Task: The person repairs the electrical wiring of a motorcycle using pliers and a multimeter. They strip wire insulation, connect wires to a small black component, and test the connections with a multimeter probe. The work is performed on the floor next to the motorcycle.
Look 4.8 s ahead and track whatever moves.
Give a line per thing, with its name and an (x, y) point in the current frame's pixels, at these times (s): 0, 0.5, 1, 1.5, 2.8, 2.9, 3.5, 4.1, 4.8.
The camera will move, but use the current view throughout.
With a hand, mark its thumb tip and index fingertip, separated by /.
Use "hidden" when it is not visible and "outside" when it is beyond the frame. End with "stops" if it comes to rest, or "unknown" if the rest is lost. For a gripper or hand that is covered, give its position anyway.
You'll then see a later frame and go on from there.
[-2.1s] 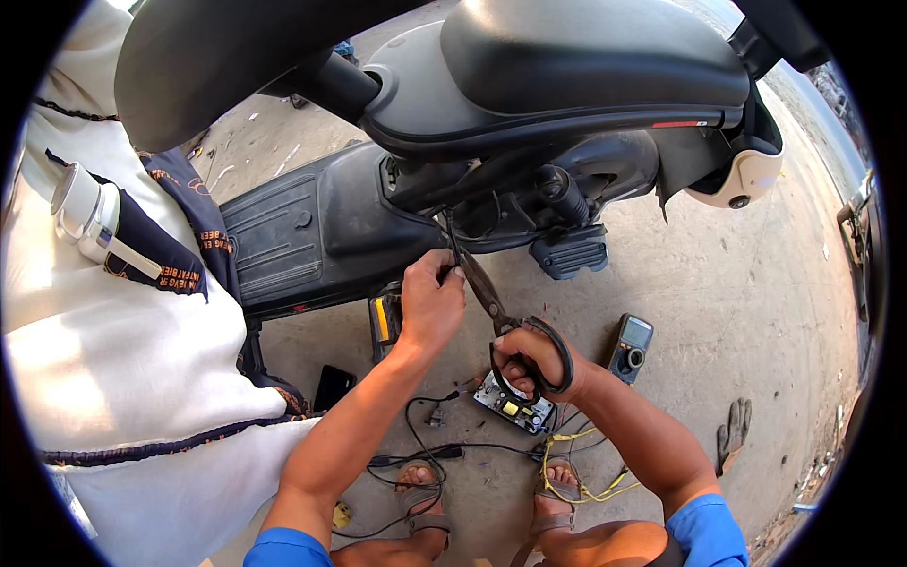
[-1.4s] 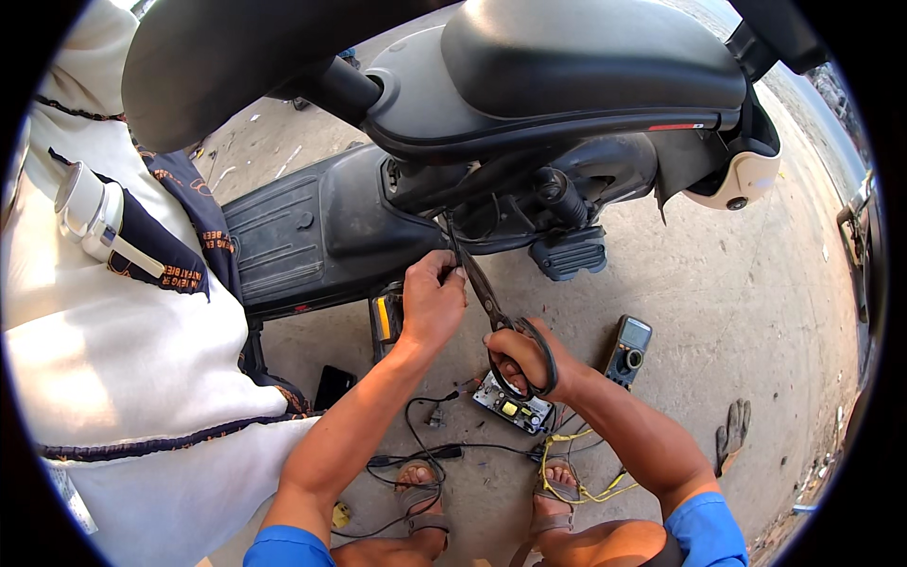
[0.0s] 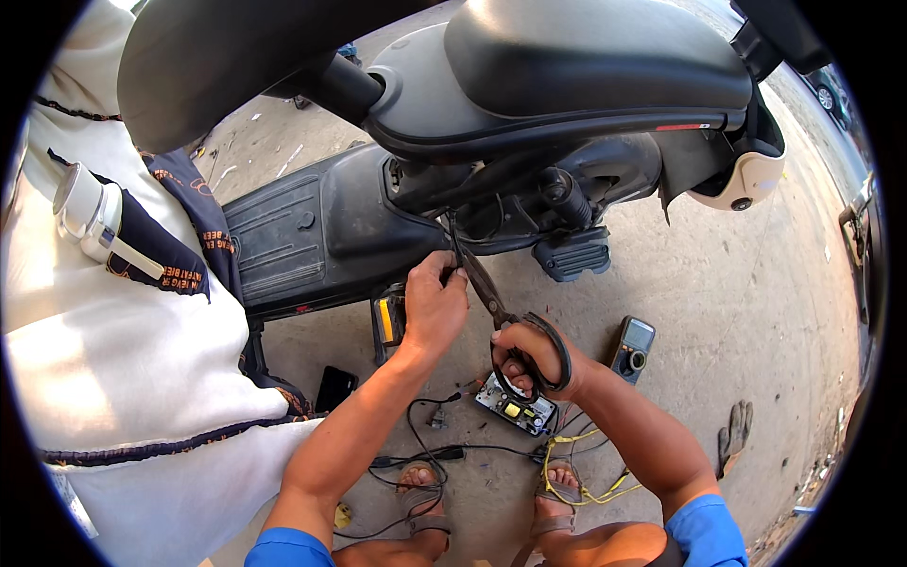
large black-handled scissors: (502, 318) (502, 315) (506, 314) (504, 309) (512, 314) (512, 314) (516, 308) stops
right hand: (498, 332)/(503, 363) (494, 329)/(508, 362) (503, 333)/(509, 363) (498, 324)/(507, 355) (510, 330)/(515, 362) (510, 330)/(515, 362) (516, 325)/(519, 354) (513, 322)/(522, 353) (503, 321)/(552, 358)

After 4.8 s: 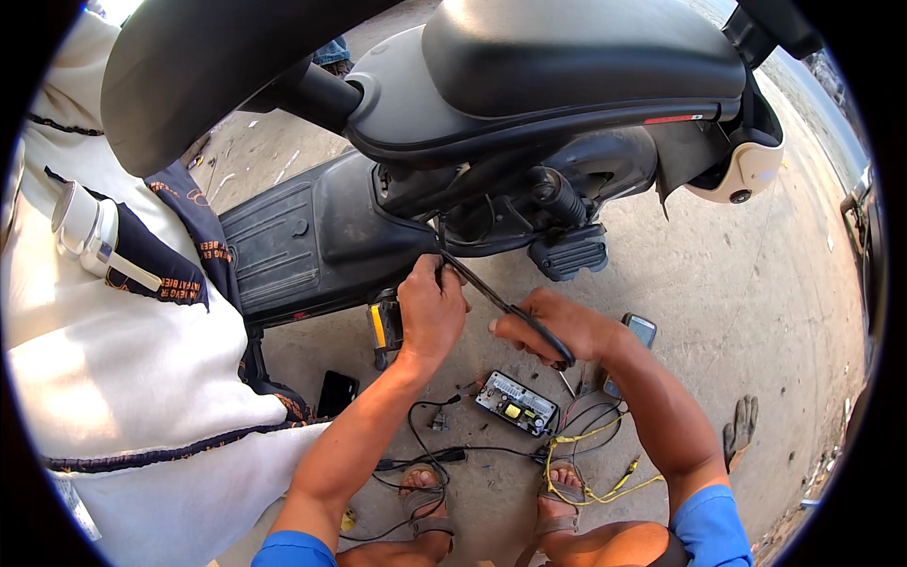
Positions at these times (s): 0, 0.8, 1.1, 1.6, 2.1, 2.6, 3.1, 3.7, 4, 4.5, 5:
left hand: (448, 265)/(454, 275) (447, 257)/(441, 254) stops
right hand: (491, 323)/(543, 359) (498, 316)/(519, 354) (516, 314)/(524, 352) (511, 322)/(520, 359) (501, 315)/(509, 354) (493, 311)/(500, 350) (487, 309)/(502, 346) (497, 311)/(504, 351) (496, 302)/(500, 342) (495, 303)/(504, 344) (495, 314)/(501, 349)

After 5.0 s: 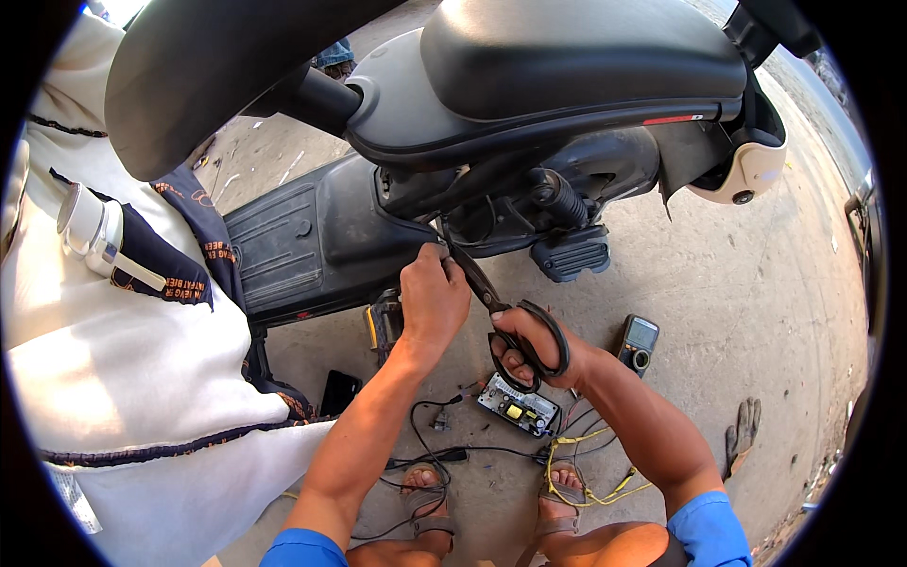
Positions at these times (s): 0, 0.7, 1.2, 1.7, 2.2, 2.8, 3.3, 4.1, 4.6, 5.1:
large black-handled scissors: (496, 308) (489, 298) (495, 304) (485, 294) (485, 295) (492, 299) (488, 292) (508, 304) (509, 305) (475, 272)
right hand: (496, 315)/(502, 350) (488, 303)/(496, 342) (494, 313)/(501, 347) (486, 299)/(491, 335) (480, 307)/(490, 341) (494, 309)/(498, 343) (487, 298)/(491, 335) (496, 323)/(519, 340) (498, 315)/(512, 305) (470, 285)/(483, 271)

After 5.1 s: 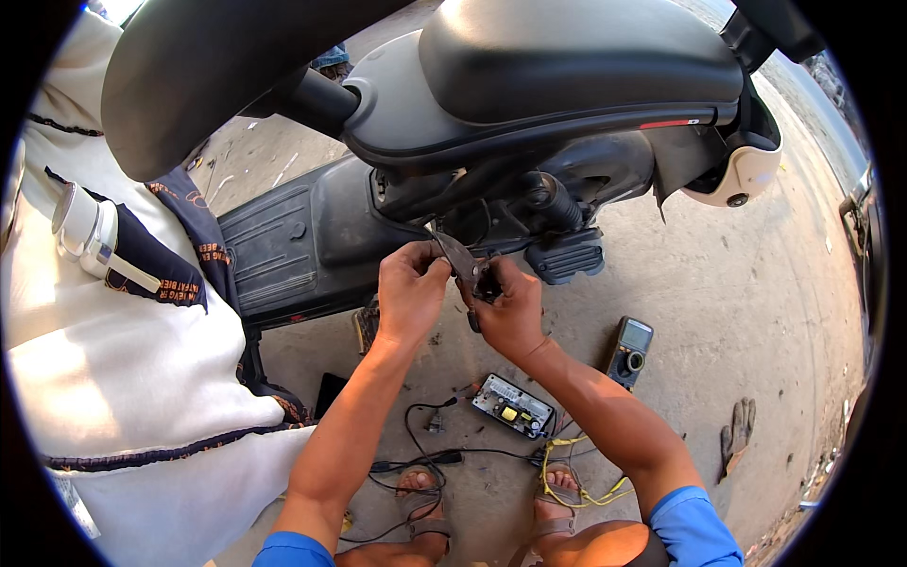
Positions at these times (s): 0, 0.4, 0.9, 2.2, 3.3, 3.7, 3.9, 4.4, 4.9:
large black-handled scissors: (469, 275) (474, 262) (467, 259) (490, 245) (491, 245) (495, 245) (490, 245) stops
left hand: (442, 263)/(447, 253) (442, 263)/(444, 252) (444, 263)/(448, 250) (447, 272)/(447, 248) (443, 255)/(443, 249) (443, 250)/(443, 253) (436, 251)/(437, 253) (427, 246)/(435, 250) (415, 243)/(433, 245)
right hand: (463, 288)/(476, 274) (460, 276)/(479, 274) (472, 277)/(488, 265) (481, 261)/(498, 249) (481, 258)/(493, 256) (483, 258)/(496, 256) (480, 258)/(495, 258) (479, 261)/(490, 255) (473, 265)/(491, 259)

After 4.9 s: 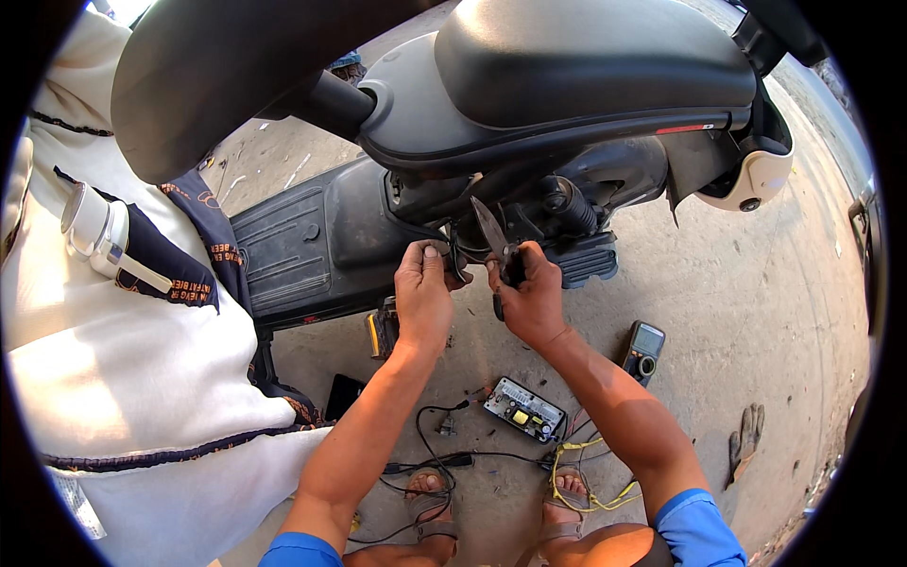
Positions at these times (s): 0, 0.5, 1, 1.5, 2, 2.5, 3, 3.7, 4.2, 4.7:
large black-handled scissors: (502, 252) (503, 252) (505, 250) (529, 327) (502, 319) (498, 309) (499, 301) stops
black motorcycle wire: (455, 259) (467, 255) (471, 253) (472, 252) (468, 253) (464, 249) (460, 250) (459, 253) (455, 246) (454, 241)
left hand: (430, 246)/(449, 248) (461, 257)/(463, 245) (465, 260)/(467, 251) (466, 259)/(469, 253) (462, 261)/(467, 252) (463, 259)/(464, 250) (463, 260)/(465, 249) (461, 267)/(468, 249) (458, 263)/(464, 251) (465, 255)/(463, 248)
right hand: (489, 268)/(506, 262) (486, 269)/(505, 263) (492, 262)/(507, 259) (513, 343)/(534, 346) (487, 332)/(512, 346) (482, 325)/(513, 338) (484, 321)/(514, 330) (497, 322)/(513, 325) stops

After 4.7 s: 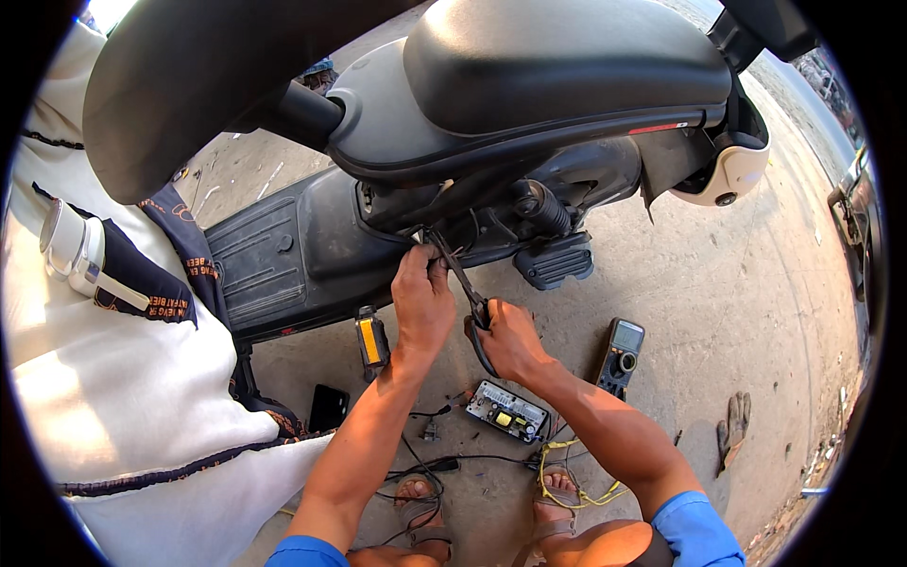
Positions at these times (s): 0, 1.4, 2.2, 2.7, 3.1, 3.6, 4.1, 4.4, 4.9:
large black-handled scissors: (475, 299) (477, 310) (484, 307) (635, 347) (678, 377) (672, 375) (660, 370) stops
black motorcycle wire: (428, 247) (436, 258) (447, 261) (446, 253) (437, 251) (444, 256) (452, 259) stops
left hand: (439, 261)/(437, 254) (473, 274)/(453, 260) (477, 279)/(430, 277) (446, 262)/(442, 263) (438, 258)/(442, 265) (442, 261)/(446, 264) stops
right hand: (473, 327)/(490, 327) (464, 330)/(481, 334) (468, 330)/(481, 342) (619, 359)/(628, 367) (671, 384)/(683, 394) (623, 316)/(623, 308) (459, 266)/(463, 257) (460, 260)/(459, 272) (462, 266)/(460, 254)

